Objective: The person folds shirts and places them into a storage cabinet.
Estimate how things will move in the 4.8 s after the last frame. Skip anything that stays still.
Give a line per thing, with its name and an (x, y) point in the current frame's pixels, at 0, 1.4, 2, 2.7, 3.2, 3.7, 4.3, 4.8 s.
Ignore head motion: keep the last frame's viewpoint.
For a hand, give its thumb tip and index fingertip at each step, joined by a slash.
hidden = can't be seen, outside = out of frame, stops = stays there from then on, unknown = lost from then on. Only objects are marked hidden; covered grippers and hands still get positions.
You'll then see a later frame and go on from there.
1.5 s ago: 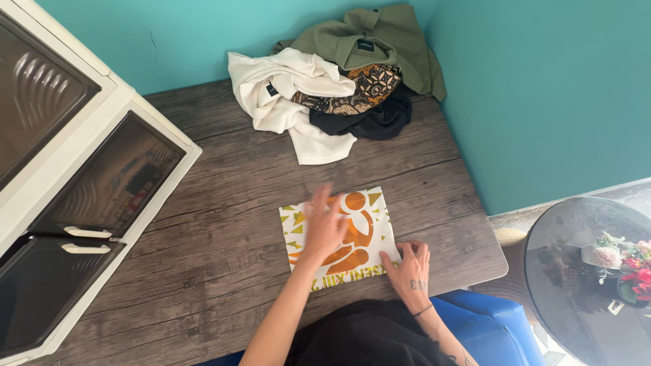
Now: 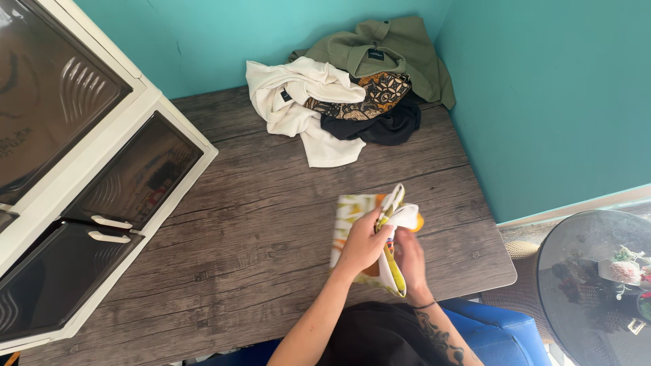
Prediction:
white jersey with yellow collar: (378, 239) (347, 247) (348, 247) (346, 246) (345, 241) (345, 242) (341, 237) (341, 243)
left hand: (388, 224)/(388, 210) (300, 230)/(295, 215) (303, 223)/(295, 215) (295, 217)/(293, 218) (294, 218)/(289, 213) (301, 238)/(288, 229) (299, 254)/(289, 245) (335, 257)/(317, 233)
right hand: (404, 232)/(394, 223) (382, 211)/(385, 197) (376, 203)/(380, 197) (380, 200)/(383, 196) (384, 198)/(385, 190) (383, 212)/(388, 200) (388, 233)/(394, 223) (361, 246)/(374, 218)

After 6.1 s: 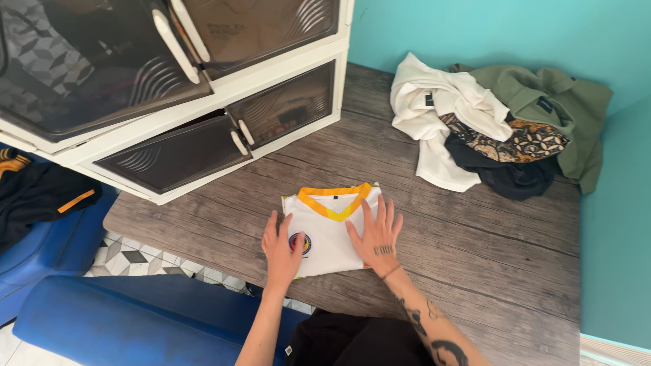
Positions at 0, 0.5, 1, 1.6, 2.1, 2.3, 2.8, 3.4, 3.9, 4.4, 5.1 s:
white jersey with yellow collar: (334, 231) (326, 235) (326, 235) (326, 235) (339, 232) (339, 238) (340, 260) (341, 212) (249, 30) outside outside
tinted cabinet door with white handle: (262, 28) (262, 28) (389, 49) (423, 29) (427, 22) stops
left hand: (303, 235)/(288, 214) (298, 233)/(278, 216) (296, 233)/(276, 216) (297, 233)/(282, 220) (308, 241)/(292, 235) (310, 244)/(291, 237) (307, 274)/(304, 267) (300, 217)/(291, 196) (212, 45)/(205, 11) outside (239, 40)/(224, 22)
right hand: (347, 224)/(362, 199) (178, 81)/(207, 16) (377, 92)/(399, 72) (454, 69)/(465, 56) (374, 229)/(394, 219) (376, 237)/(389, 232) (380, 247)/(381, 231) (389, 193)/(379, 167) (322, 10)/outside outside (281, 23)/(292, 5)

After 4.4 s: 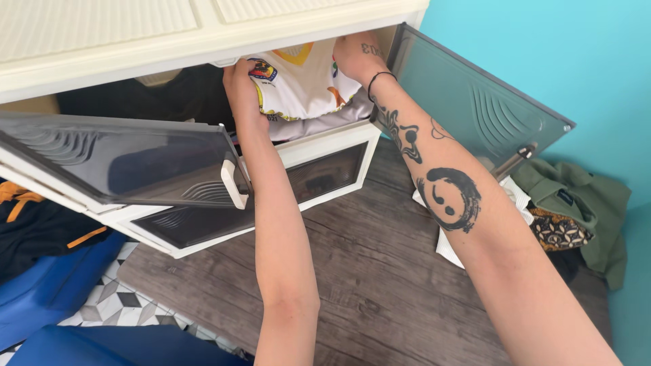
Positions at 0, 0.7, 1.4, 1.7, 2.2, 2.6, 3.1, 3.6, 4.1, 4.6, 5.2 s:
white jersey with yellow collar: (303, 79) (298, 76) (288, 128) (288, 128) (288, 128) hidden hidden hidden hidden hidden hidden
tinted cabinet door with white handle: (473, 107) (473, 107) (473, 107) (473, 107) (334, 102) (295, 65) stops
tinted cabinet door with white handle: (117, 161) (117, 161) (117, 161) (117, 161) (135, 152) (175, 120) (225, 151) stops
black AC Milan T-shirt: (568, 264) (568, 264) (568, 264) (568, 264) (568, 264) (568, 264) (568, 264) (568, 264) (471, 319) outside outside
olive green shirt: (582, 201) (582, 201) (582, 201) (582, 201) (582, 201) (582, 201) (582, 201) (582, 201) (582, 201) (582, 201) (509, 316)
brown batik patterned shirt: (557, 230) (557, 230) (557, 230) (557, 230) (557, 230) (557, 230) (557, 230) (557, 230) (557, 230) (557, 230) outside
left hand: (251, 63)/(248, 48) (289, 104)/(277, 87) (283, 323)/(279, 302) outside (288, 202)/(236, 181) (269, 118)/(194, 118) (367, 275)/(359, 248) (372, 285)/(372, 262) (375, 290)/(372, 267) (377, 323)/(374, 289) (370, 325)/(366, 308)
right hand: (344, 42)/(343, 42) (328, 90)/(340, 74) (414, 238)/(406, 232) (525, 197)/(530, 165) (301, 226)/(310, 190) (344, 298)/(347, 273) (376, 337)/(379, 313) (516, 274)/(551, 268) (441, 348)/(437, 348) outside (516, 355)/(512, 335)

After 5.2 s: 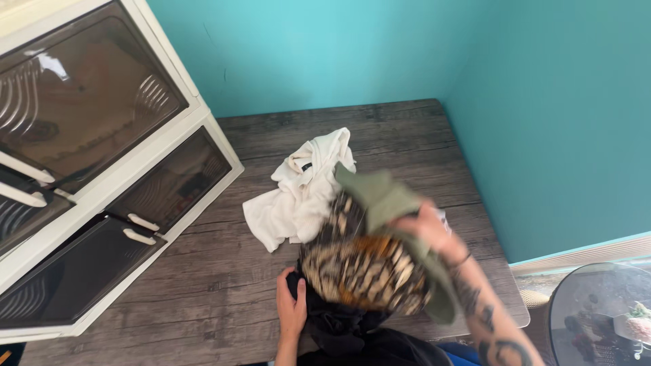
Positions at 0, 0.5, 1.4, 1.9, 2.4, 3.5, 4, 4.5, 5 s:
black AC Milan T-shirt: (336, 323) (342, 294) (347, 285) (346, 283) (341, 296) (337, 280) (337, 280) (337, 280) (338, 303)
cream knit shirt: (300, 191) (300, 191) (298, 155) (307, 158) (307, 158) (307, 158) (307, 150) (312, 124) (306, 132)
olive green shirt: (392, 203) (433, 95) (462, 83) stops
brown batik patterned shirt: (361, 266) (428, 43) (424, 117) (424, 117) (424, 117) (424, 117) (444, 128) (444, 120) (441, 133)
red and white jersey: (441, 219) (441, 219) (350, 175) (396, 125) (366, 215) (360, 95) (386, 108) (389, 100) (390, 106)
left hand: (302, 278)/(294, 268) (302, 277)/(297, 266) (304, 276)/(299, 266) (303, 275)/(298, 264) (326, 287)/(312, 235) (300, 180)/(292, 163) (341, 192)/(318, 163) (336, 155)/(325, 137) (336, 270)/(330, 237)
right hand: (396, 226)/(388, 214) (456, 77)/(481, 86) (367, 72)/(360, 74) (391, 140)/(428, 107) (376, 281)/(370, 268) (433, 170)/(443, 146) (388, 169)/(418, 142) (391, 150)/(410, 125) (346, 273)/(347, 249)

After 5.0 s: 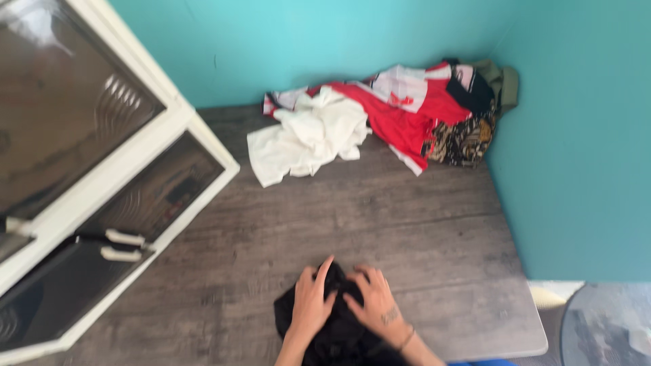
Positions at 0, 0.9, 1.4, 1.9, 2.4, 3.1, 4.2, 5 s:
black AC Milan T-shirt: (336, 315) (348, 270) (347, 268) (347, 269) (341, 273) (354, 271) (426, 186) (378, 227)
left hand: (335, 296)/(330, 259) (343, 301)/(337, 277) (342, 298)/(336, 281) (342, 297)/(336, 283) (297, 326)/(299, 318) (244, 305)/(244, 300) (256, 59)/(253, 44) (339, 336)/(330, 319)
right hand: (346, 301)/(348, 275) (360, 305)/(361, 284) (352, 314)/(360, 285) (356, 307)/(359, 285) (359, 343)/(346, 320) (427, 276)/(425, 263) outside/(511, 333) (459, 292)/(466, 278)

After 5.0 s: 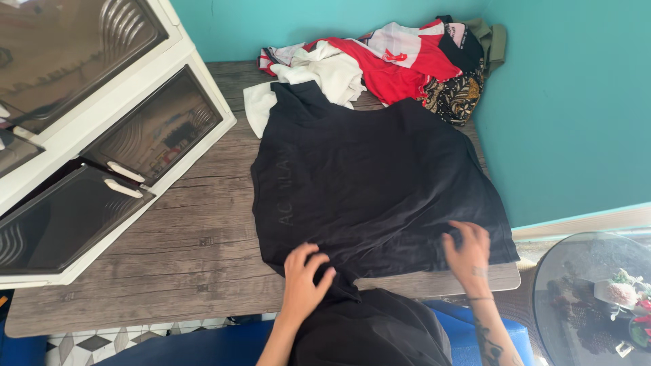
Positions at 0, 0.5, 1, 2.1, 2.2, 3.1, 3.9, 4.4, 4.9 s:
black AC Milan T-shirt: (371, 188) (358, 197) (359, 206) (359, 185) (361, 183) (355, 186) (352, 189) (353, 191) (350, 182)
left hand: (333, 272)/(325, 257) (288, 301)/(289, 283) (262, 309)/(265, 302) (253, 237)/(240, 226) (251, 237)/(239, 227) (249, 254)/(233, 249) (239, 252)/(236, 252) (243, 250)/(227, 246) (239, 254)/(229, 242)
right hand: (446, 236)/(453, 223) (463, 271)/(461, 251) (486, 272)/(481, 267) (478, 229)/(491, 222) (484, 228)/(498, 215) (286, 203)/(286, 190) (274, 200)/(271, 187) (281, 194)/(277, 188) (327, 254)/(313, 252)

